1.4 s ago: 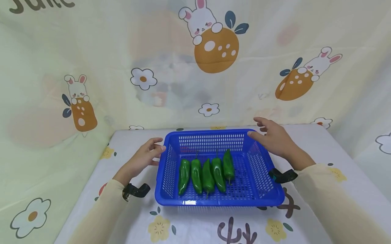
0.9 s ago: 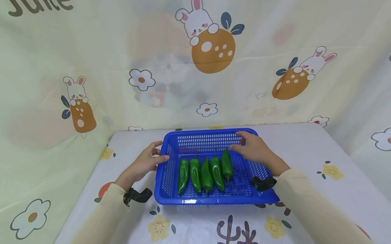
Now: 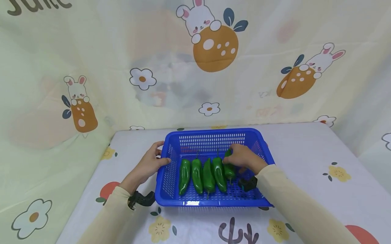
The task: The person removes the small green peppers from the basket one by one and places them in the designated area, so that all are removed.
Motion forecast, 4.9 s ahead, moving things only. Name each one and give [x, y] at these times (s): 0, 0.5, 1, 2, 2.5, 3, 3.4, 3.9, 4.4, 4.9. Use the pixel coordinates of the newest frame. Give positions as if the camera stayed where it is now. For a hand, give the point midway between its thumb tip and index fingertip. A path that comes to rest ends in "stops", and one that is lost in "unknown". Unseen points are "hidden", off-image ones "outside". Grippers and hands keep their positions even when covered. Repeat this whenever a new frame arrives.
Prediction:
small green pepper: [229, 166] [230, 166] [231, 167] [233, 162] [239, 158] [244, 155] [248, 153] [255, 150] [262, 146] [269, 145]
right hand: [232, 153] [233, 156] [232, 158] [233, 154] [238, 149] [243, 146] [248, 145] [254, 141] [261, 139] [269, 137]

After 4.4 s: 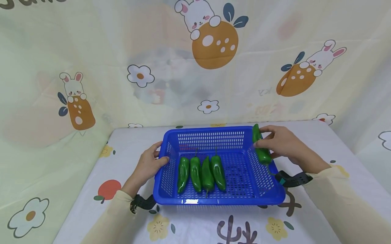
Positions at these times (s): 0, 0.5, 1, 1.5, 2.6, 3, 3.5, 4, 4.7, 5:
small green pepper: [261, 145] [268, 144] [275, 144] [277, 146] [281, 150] [281, 152] [282, 154] stops
right hand: [261, 137] [269, 136] [275, 135] [278, 137] [283, 141] [284, 145] [285, 148] [287, 149] stops

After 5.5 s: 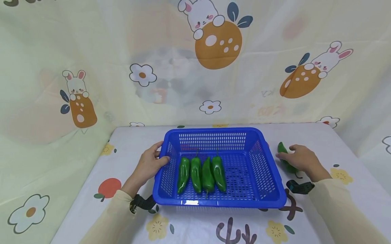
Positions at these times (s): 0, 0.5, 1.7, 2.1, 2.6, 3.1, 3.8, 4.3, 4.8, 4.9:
right hand: [291, 152] [287, 145] [264, 134] [252, 136] [240, 141] [232, 146] [226, 154] [224, 159] [223, 162] [223, 163]

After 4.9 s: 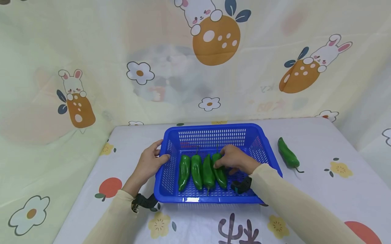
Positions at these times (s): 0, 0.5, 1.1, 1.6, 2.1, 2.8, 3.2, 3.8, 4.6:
small green pepper: [219, 171] [220, 172] [220, 173] [222, 170] [225, 165] [234, 161] [241, 159] [250, 155] [260, 149]
right hand: [223, 160] [222, 162] [221, 162] [222, 158] [226, 154] [234, 148] [241, 145] [249, 143] [259, 136]

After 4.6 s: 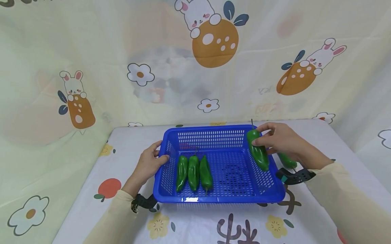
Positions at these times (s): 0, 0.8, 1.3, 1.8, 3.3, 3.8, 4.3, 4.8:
small green pepper: [258, 150] [274, 148] [281, 148] [286, 148] [300, 148] [299, 150] [296, 153] [294, 153]
right hand: [258, 137] [275, 134] [283, 133] [289, 133] [304, 139] [303, 142] [301, 145] [301, 145]

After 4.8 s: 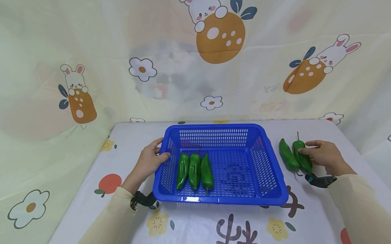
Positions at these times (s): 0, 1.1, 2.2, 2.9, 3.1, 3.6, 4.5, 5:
right hand: [307, 146] [312, 144] [285, 131] [254, 136] [247, 138] [236, 143] [219, 153] [214, 156]

